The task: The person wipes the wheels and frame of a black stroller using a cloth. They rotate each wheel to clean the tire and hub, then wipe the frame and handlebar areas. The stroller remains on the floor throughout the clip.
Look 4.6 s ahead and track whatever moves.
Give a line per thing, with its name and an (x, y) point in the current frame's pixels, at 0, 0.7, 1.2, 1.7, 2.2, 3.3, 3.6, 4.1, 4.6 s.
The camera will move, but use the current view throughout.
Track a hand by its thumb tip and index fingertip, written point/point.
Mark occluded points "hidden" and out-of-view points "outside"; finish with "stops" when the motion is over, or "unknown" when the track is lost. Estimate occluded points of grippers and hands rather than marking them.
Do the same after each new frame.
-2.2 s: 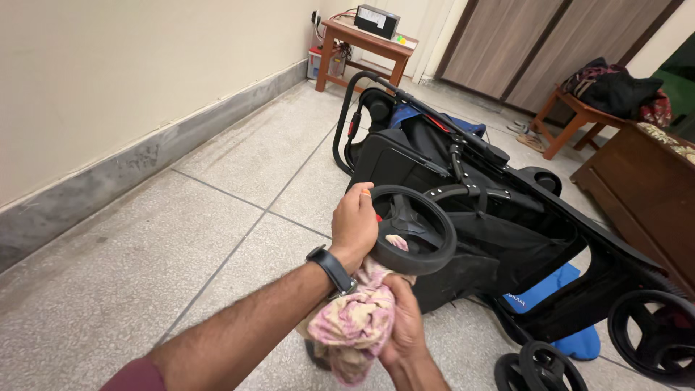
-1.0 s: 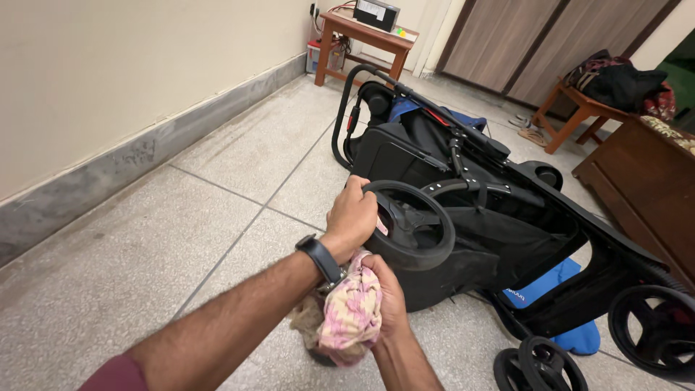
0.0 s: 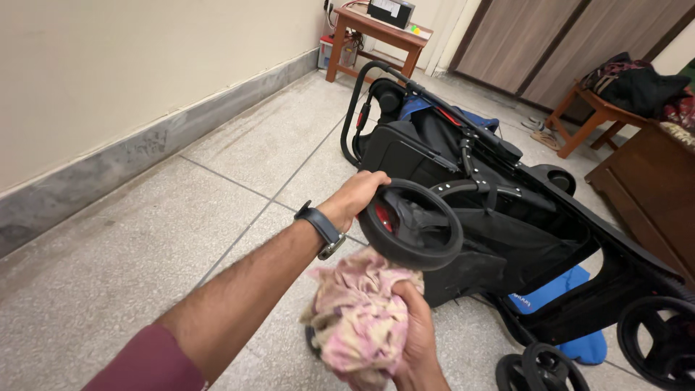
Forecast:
pink and cream patterned cloth: (361, 315) (360, 316) (360, 314) (377, 315) (343, 312) (459, 250) (428, 225) (415, 244) (418, 232)
black stroller: (491, 219) (480, 219) (502, 229) (513, 231) (509, 230) (499, 228) (497, 229) (497, 233) (474, 225)
left hand: (385, 179)/(386, 191) (375, 186)/(380, 179) (392, 181)/(399, 185) (385, 176)/(392, 181) (382, 184)/(389, 180) (374, 182)/(387, 186) (371, 182)/(381, 186) (375, 178)/(392, 178) (379, 169)/(385, 177)
right hand: (390, 285)/(369, 273) (385, 272)/(376, 269) (382, 279)/(369, 268) (398, 278)/(392, 250) (362, 260)/(355, 260) (445, 217)/(443, 216) (394, 218)/(389, 205) (401, 177)/(399, 184) (435, 235)/(423, 216)

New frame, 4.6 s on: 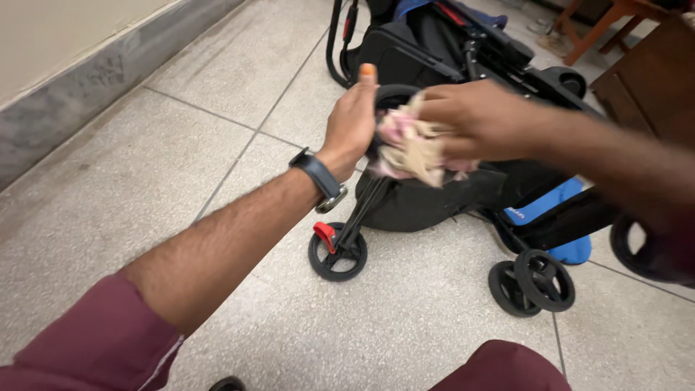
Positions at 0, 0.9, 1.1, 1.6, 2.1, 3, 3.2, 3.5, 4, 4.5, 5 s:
pink and cream patterned cloth: (415, 143) (349, 112) (405, 90) (487, 151) (478, 118) (479, 193) (396, 179) (429, 165) (430, 146) (485, 158) (468, 163)
black stroller: (478, 130) (496, 126) (496, 127) (502, 112) (513, 114) (517, 128) (521, 124) (522, 116) (509, 115) (506, 123) (475, 128)
left hand: (368, 70)/(375, 82) (347, 66)/(372, 87) (334, 60)/(374, 91) (382, 89)/(379, 91) (377, 104)/(383, 101) (381, 98)/(383, 99) (377, 101)/(381, 103) (379, 94)/(382, 98) (377, 102)/(379, 100) (346, 104)/(347, 104) (316, 110)/(315, 121)
right hand: (434, 145)/(420, 125) (355, 98)/(350, 69) (408, 83)/(402, 53) (538, 102)/(533, 89) (487, 102)/(493, 92) (510, 176)/(525, 181) (467, 165)/(483, 163) (385, 181)/(389, 163) (405, 144)/(414, 132) (475, 151)/(493, 138) (465, 180)/(484, 167)

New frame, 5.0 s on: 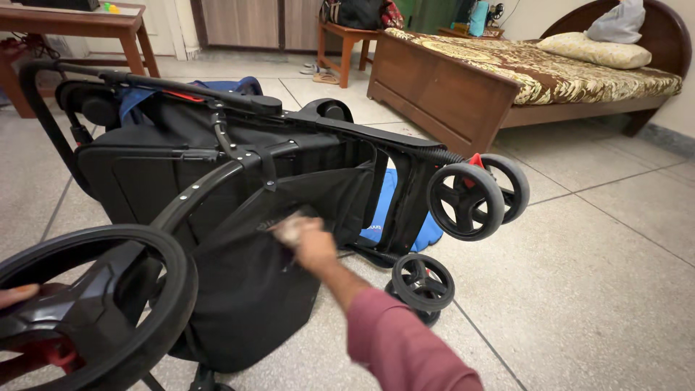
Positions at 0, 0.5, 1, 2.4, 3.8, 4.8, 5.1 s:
pink and cream patterned cloth: (290, 230) (313, 172) (385, 165) (334, 139) (301, 130) (386, 189) (385, 230)
black stroller: (277, 195) (263, 214) (272, 205) (287, 196) (268, 190) (306, 183) (323, 181)
left hand: (46, 294)/(62, 303) (312, 236)/(281, 191) (198, 209)/(188, 178) (292, 170)/(266, 148) (311, 125)/(288, 113) (407, 206)/(410, 184) (401, 242)/(403, 234)
right hand: (297, 248)/(308, 225) (311, 184)/(332, 155) (403, 164)/(396, 143) (353, 151)/(331, 121) (399, 142)/(392, 150) (398, 145)/(389, 140) (392, 153)/(384, 140)

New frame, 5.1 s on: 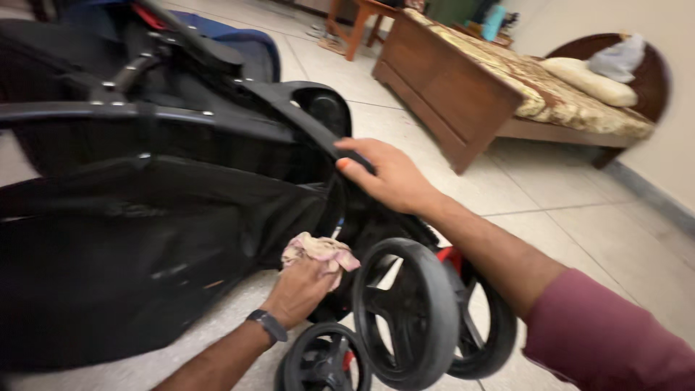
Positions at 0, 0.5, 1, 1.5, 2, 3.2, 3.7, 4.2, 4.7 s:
pink and cream patterned cloth: (318, 255) (304, 267) (318, 277) (339, 254) (268, 302) (293, 294) (322, 298) (251, 339) (275, 255)
black stroller: (206, 190) (217, 181) (212, 185) (212, 188) (206, 186) (193, 194) (189, 188) (174, 190) (193, 188)
left hand: (334, 274)/(339, 264) (317, 298)/(332, 270) (320, 283)/(336, 256) (340, 268)/(338, 236) (275, 284)/(274, 265) (319, 313)/(335, 294) (340, 318)/(353, 295) (263, 326)/(261, 317) (298, 196)/(312, 186)
right hand: (341, 166)/(338, 146) (341, 172)/(329, 159) (342, 169)/(331, 158) (343, 171)/(330, 160) (345, 171)/(332, 157) (339, 169)/(324, 158) (342, 165)/(327, 154) (329, 159)/(314, 150) (338, 165)/(335, 139)

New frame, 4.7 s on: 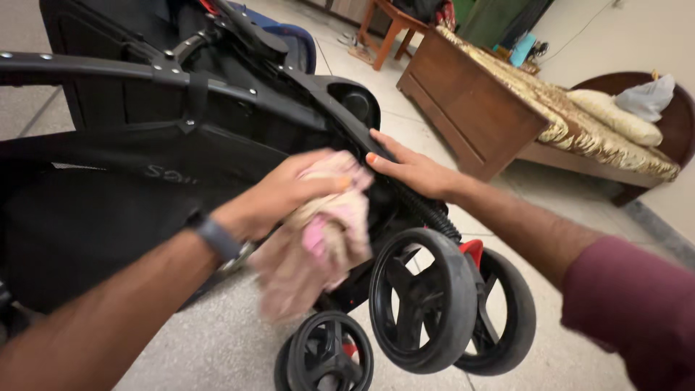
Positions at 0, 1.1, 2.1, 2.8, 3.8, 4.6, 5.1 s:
pink and cream patterned cloth: (317, 234) (449, 181) (411, 278) (361, 308) (597, 387) (618, 314) (553, 310)
black stroller: (239, 163) (242, 185) (232, 187) (220, 167) (232, 158) (223, 156) (225, 165)
left hand: (346, 181)/(358, 173) (552, 93)/(546, 95) (485, 282)/(489, 244) (414, 202)/(419, 185) (395, 212)/(418, 234) (442, 174)/(451, 205) (435, 170)/(461, 207)
right hand: (378, 157)/(377, 133) (558, 180)/(563, 113) (494, 248)/(458, 240) (499, 246)/(478, 226) (574, 213)/(564, 175) (599, 215)/(604, 175) (541, 262)/(537, 236)

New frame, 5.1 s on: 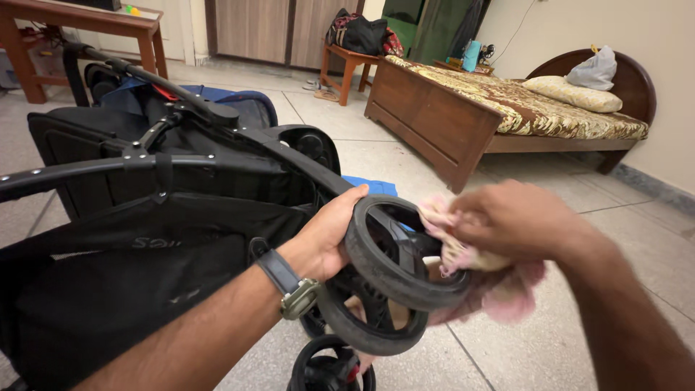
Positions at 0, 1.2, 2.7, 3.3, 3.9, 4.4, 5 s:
pink and cream patterned cloth: (478, 266) (387, 229) (406, 224) (386, 227) (382, 221) (406, 212) (393, 218)
black stroller: (206, 217) (193, 220) (199, 218) (200, 220) (199, 219) (198, 221) (192, 222)
left hand: (364, 185)/(389, 206) (367, 186)/(366, 200) (361, 188)/(384, 201) (346, 193)/(372, 196) (366, 185)/(388, 189) (345, 169)/(374, 196) (339, 153)/(388, 201)
right hand: (456, 231)/(455, 214) (364, 211)/(360, 203) (382, 203)/(388, 193) (371, 206)/(372, 192) (369, 209)/(374, 196) (378, 201)/(383, 189) (375, 208)/(382, 200)

